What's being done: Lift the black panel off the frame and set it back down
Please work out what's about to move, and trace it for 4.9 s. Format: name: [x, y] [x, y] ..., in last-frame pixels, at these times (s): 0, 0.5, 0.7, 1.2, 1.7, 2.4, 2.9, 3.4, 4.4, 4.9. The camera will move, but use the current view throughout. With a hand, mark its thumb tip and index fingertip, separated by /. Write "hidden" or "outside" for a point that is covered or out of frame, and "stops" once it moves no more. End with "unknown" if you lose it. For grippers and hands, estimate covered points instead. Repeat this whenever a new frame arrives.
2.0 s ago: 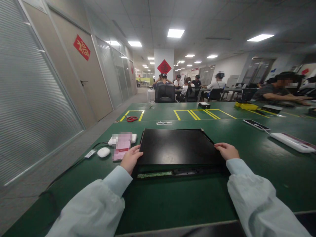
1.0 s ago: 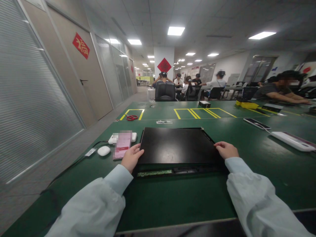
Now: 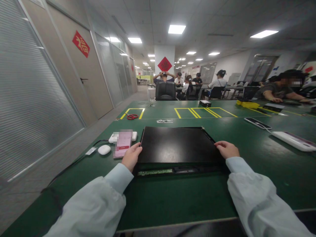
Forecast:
left hand: [144, 148]/[143, 143] [143, 148]/[144, 142] [144, 149]/[144, 142] [146, 150]/[144, 143] [145, 150]/[144, 143] [146, 150]/[144, 143] [144, 154]/[144, 148] [144, 155]/[144, 150] [145, 154]/[144, 149] [145, 157]/[145, 148]

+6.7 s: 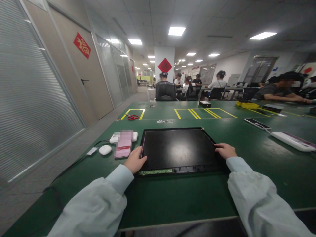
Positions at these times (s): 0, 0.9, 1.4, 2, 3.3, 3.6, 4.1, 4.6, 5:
black flat panel: [178, 147] [177, 144] [177, 143] [177, 143] [176, 136] [178, 133] [180, 136] [210, 129] [232, 133]
left hand: [146, 156]/[146, 148] [142, 148]/[140, 139] [144, 144]/[143, 141] [146, 148]/[146, 144] [144, 145]/[144, 135] [137, 143]/[138, 134] [137, 141]/[140, 136] [150, 150]/[152, 142] [157, 173]/[159, 156]
right hand: [216, 149]/[213, 146] [215, 149]/[213, 146] [215, 149]/[212, 147] [216, 149]/[213, 146] [215, 144]/[216, 142] [226, 141]/[220, 137] [223, 143]/[221, 138] [226, 138]/[232, 138] [236, 142]/[244, 143]

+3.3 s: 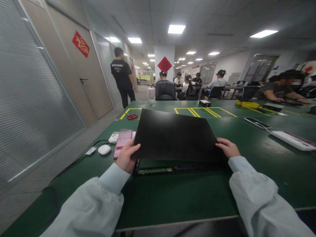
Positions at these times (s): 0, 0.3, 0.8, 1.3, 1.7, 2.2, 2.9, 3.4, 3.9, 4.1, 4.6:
black flat panel: [176, 135] [178, 132] [180, 135] [210, 127] [234, 132] [236, 133] [233, 133] [232, 131] [221, 127] [205, 123] [180, 135]
left hand: [143, 144]/[143, 134] [135, 142]/[137, 133] [136, 140]/[139, 135] [149, 149]/[151, 141] [156, 173]/[159, 156] [157, 173]/[160, 157] [158, 173]/[161, 159] [158, 172]/[161, 159] [155, 160]/[156, 150] [149, 150]/[147, 141] [135, 142]/[140, 136]
right hand: [216, 143]/[217, 141] [227, 140]/[221, 136] [224, 142]/[222, 137] [227, 137]/[233, 137] [237, 141]/[245, 142] [237, 142]/[248, 147] [229, 144]/[241, 146] [231, 142]/[243, 143] [230, 139]/[237, 137] [230, 140]/[234, 137] [225, 144]/[219, 135]

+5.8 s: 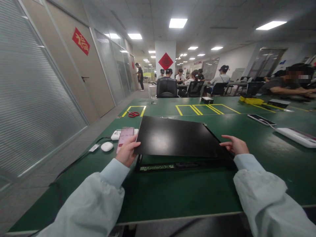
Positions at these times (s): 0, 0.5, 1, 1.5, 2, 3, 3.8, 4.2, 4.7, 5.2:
left hand: [142, 144]/[143, 132] [143, 146]/[145, 134] [146, 147]/[147, 136] [146, 147]/[146, 135] [146, 146]/[146, 135] stops
right hand: [227, 138]/[222, 136] [225, 138]/[224, 138] [227, 139]/[225, 139] [226, 139]/[224, 140] [224, 141]/[223, 141] [223, 145]/[219, 143] [223, 145]/[220, 145] stops

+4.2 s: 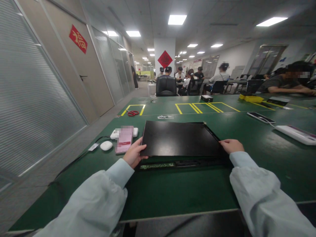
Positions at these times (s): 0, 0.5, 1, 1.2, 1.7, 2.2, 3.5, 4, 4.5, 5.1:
left hand: [147, 146]/[147, 136] [147, 147]/[147, 135] [148, 145]/[148, 135] [147, 150]/[146, 142] [147, 152]/[146, 146] [146, 152]/[145, 146] [148, 163]/[154, 151] [150, 161]/[152, 149] [142, 152]/[146, 143] [141, 148]/[145, 138]

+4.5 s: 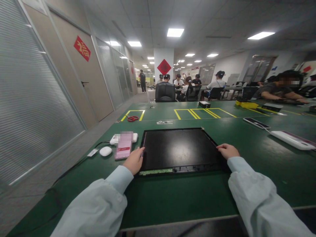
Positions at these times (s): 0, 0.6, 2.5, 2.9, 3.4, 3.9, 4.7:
black flat panel: [177, 147] [178, 145] [177, 141] [178, 137] [177, 133] [187, 135] [231, 134]
left hand: [142, 158]/[146, 148] [141, 154]/[145, 144] [148, 149]/[148, 140] [149, 149]/[148, 135] [135, 144]/[136, 133] [141, 143]/[142, 136] [155, 165]/[156, 152]
right hand: [220, 149]/[217, 149] [219, 150]/[216, 147] [219, 150]/[215, 147] [217, 145]/[215, 144] [218, 142]/[216, 139] [225, 140]/[221, 136] [236, 140]/[248, 141]

